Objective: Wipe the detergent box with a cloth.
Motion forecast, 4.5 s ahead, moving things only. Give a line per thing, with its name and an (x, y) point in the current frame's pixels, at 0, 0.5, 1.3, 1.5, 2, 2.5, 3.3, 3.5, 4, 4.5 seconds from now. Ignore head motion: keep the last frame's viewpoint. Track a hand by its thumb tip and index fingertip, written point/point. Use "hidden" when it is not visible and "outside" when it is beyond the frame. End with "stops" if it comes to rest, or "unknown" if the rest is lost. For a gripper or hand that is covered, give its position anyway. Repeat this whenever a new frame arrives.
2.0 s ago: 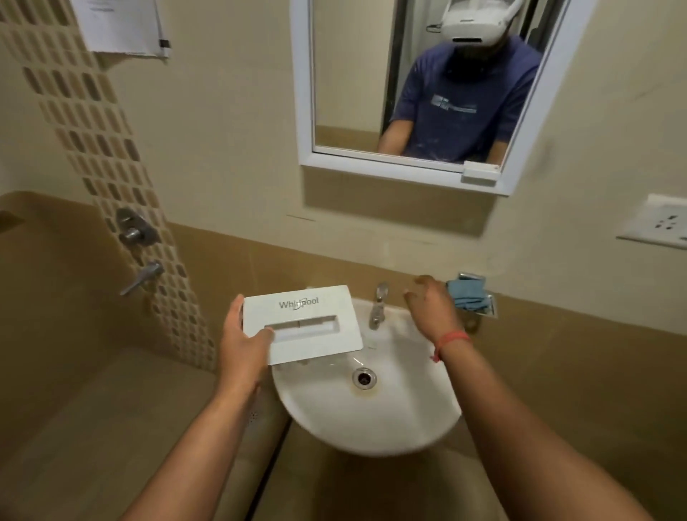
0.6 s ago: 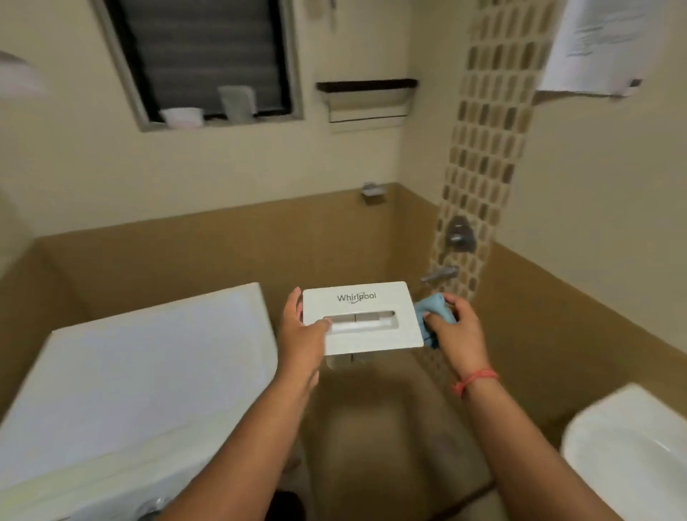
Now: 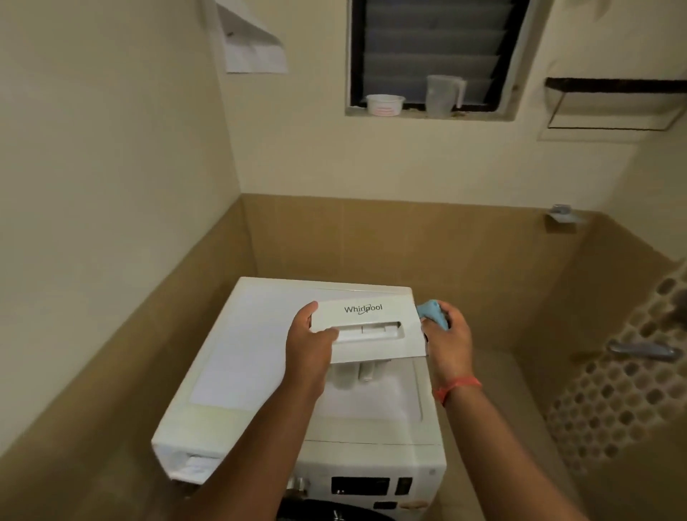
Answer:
white Whirlpool detergent drawer: (366, 335) (354, 319) (335, 312) (329, 313) (329, 314) (321, 309) (324, 308) (320, 306) (324, 312) (325, 312)
blue cloth: (434, 316) (411, 293) (388, 282) (379, 279) (377, 279) (337, 273) (291, 287) (314, 283) (271, 283) (266, 285)
left hand: (335, 334)/(319, 303) (323, 316)/(303, 293) (305, 295)/(308, 281) (293, 279)/(303, 281) (310, 324)/(305, 310) (320, 318)/(308, 295) (313, 318)/(309, 301) (318, 320)/(309, 294) (307, 319)/(300, 317) (305, 321)/(307, 303)
right hand: (422, 321)/(426, 302) (400, 299)/(398, 291) (388, 297)/(385, 283) (382, 296)/(377, 283) (379, 290)/(376, 285) (353, 289)/(339, 274) (299, 320)/(282, 304) (332, 310)/(307, 294) (284, 295)/(269, 290) (283, 293)/(269, 289)

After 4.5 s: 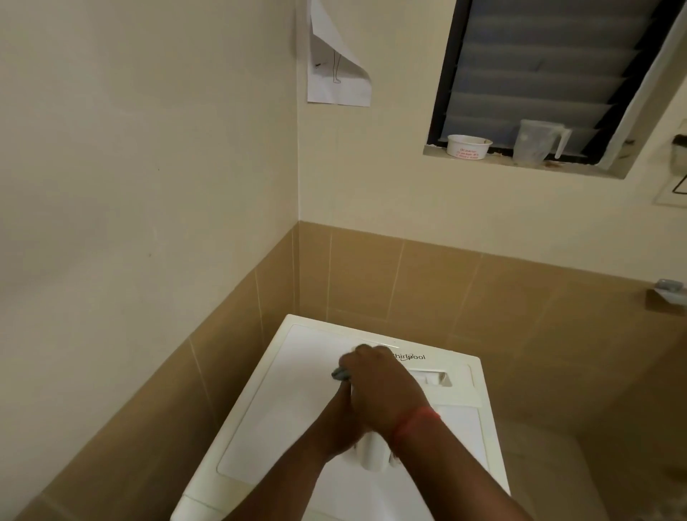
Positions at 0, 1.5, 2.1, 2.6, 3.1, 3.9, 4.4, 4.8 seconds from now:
blue cloth: (343, 371) (415, 348) (430, 355) (427, 352) (446, 367) (421, 375) (433, 376) (435, 377)
left hand: (372, 407)/(376, 382) (392, 410)/(385, 370) (395, 409)/(388, 369) (395, 411)/(389, 373) (394, 407)/(385, 367) (394, 412)/(388, 369) (398, 407)/(388, 367) (396, 406)/(387, 366)
right hand: (357, 376)/(339, 364) (417, 357)/(409, 348) (435, 367)/(420, 357) (430, 362)/(422, 357) (460, 377)/(438, 371) (429, 405)/(398, 376) (452, 408)/(418, 380) (455, 398)/(423, 374)

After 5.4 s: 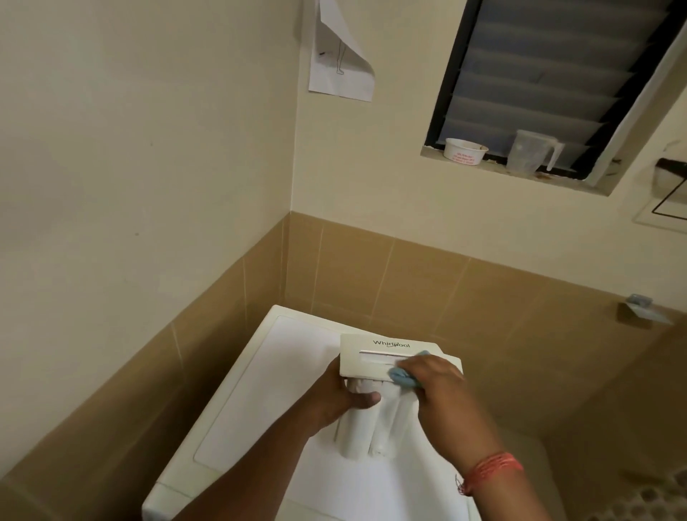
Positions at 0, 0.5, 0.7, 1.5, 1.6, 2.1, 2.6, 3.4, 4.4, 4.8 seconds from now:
blue cloth: (406, 373) (378, 365) (391, 365) (412, 365) (418, 364) (453, 348) (452, 356) (322, 335) (411, 373) (381, 370)
left hand: (382, 399)/(378, 356) (372, 400)/(374, 360) (375, 394)/(371, 353) (380, 394)/(375, 356) (379, 394)/(374, 355) (376, 401)/(373, 364) (378, 403)/(371, 364) stops
right hand: (421, 393)/(391, 374) (408, 405)/(362, 383) (415, 403)/(374, 380) (424, 403)/(392, 385) (434, 406)/(399, 387) (454, 355)/(442, 336) (460, 355)/(447, 357) (335, 338)/(321, 339) (427, 382)/(398, 369) (395, 375)/(376, 366)

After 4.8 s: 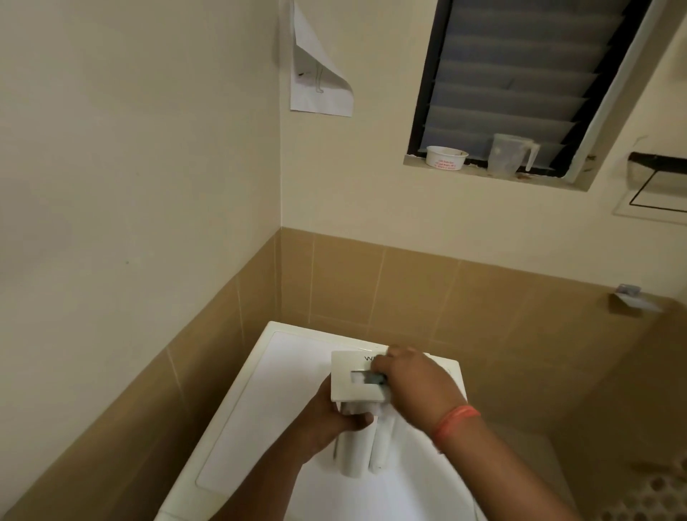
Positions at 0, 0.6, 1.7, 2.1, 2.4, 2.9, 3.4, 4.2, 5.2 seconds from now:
white Whirlpool detergent drawer: (375, 405) (378, 406) (386, 414) (394, 414) (391, 421) (386, 467) (372, 471) (366, 476) (398, 488)
blue cloth: (376, 378) (378, 379) (368, 386) (413, 396) (464, 395) (445, 448) (431, 467) (432, 464) (465, 453)
left hand: (373, 419)/(364, 377) (374, 422)/(365, 377) (386, 432)/(368, 389) (383, 442)/(369, 394) (366, 458)/(358, 404) (357, 463)/(366, 432) outside/(329, 448) (323, 492)/(296, 457) (362, 477)/(348, 435)
right hand: (389, 382)/(370, 375) (391, 372)/(377, 373) (372, 380)/(365, 379) (421, 389)/(403, 385) (472, 388)/(469, 381) (448, 464)/(446, 453) (435, 481)/(436, 472) (446, 469)/(443, 460) (476, 465)/(472, 441)

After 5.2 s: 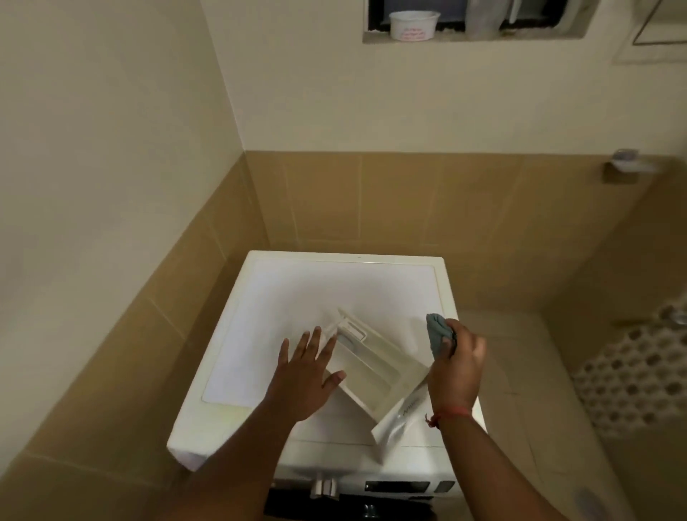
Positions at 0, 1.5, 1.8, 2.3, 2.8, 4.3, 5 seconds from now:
white Whirlpool detergent drawer: (380, 373) (373, 376) (368, 371) stops
blue cloth: (439, 334) (344, 394) (360, 394) (355, 394) (312, 404) hidden (391, 321)
left hand: (344, 369)/(331, 338) (324, 377)/(307, 355) (317, 372)/(305, 346) (320, 359)/(323, 330) (323, 361)/(322, 331) (326, 359)/(312, 343) (320, 362)/(307, 348)
right hand: (449, 342)/(446, 323) (362, 406)/(344, 398) (386, 424)/(351, 401) (366, 452)/(340, 405) (317, 445)/(295, 407) (405, 338)/(396, 320) (407, 340)/(400, 327)

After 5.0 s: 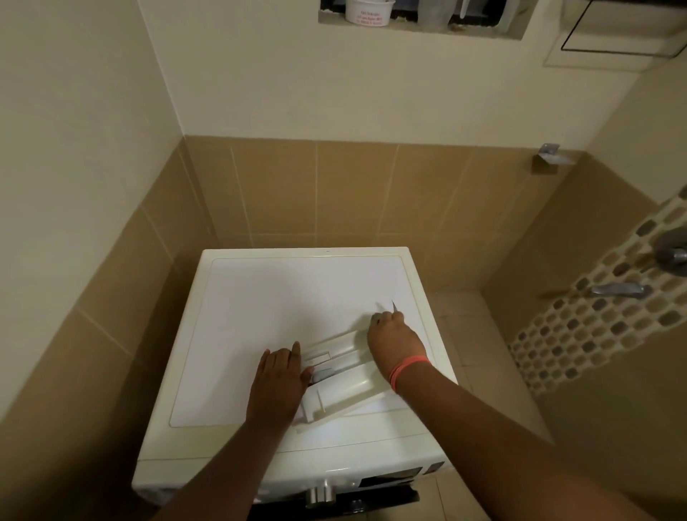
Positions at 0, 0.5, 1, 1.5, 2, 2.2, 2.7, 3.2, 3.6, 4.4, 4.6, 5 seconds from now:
white Whirlpool detergent drawer: (354, 370) (356, 368) (356, 368) (363, 365) (366, 365) (366, 365) (365, 366) (369, 366) (366, 365) (368, 365) (375, 362) (375, 362)
blue cloth: (378, 316) (365, 322) (352, 328) (300, 357) (295, 351) (285, 356) (324, 351) (310, 362) (317, 365) (347, 351) (344, 349) (364, 341)
left hand: (306, 366)/(287, 352) (308, 365)/(291, 352) (313, 380)/(293, 351) (315, 373)/(276, 344) (309, 374)/(270, 347) (309, 375)/(277, 348) (287, 365)/(281, 349) (293, 357)/(295, 354) (292, 358)/(294, 357) (351, 381)/(321, 338) (354, 380)/(322, 339) (345, 386)/(328, 337)
right hand: (396, 334)/(386, 321) (392, 324)/(381, 315) (374, 332)/(352, 319) (312, 367)/(297, 350) (307, 368)/(292, 347) (295, 371)/(282, 355) (342, 363)/(323, 351) (336, 389)/(324, 380) (334, 373)/(320, 367) (359, 352)/(344, 349) (354, 351)/(341, 344) (376, 338)/(361, 335)

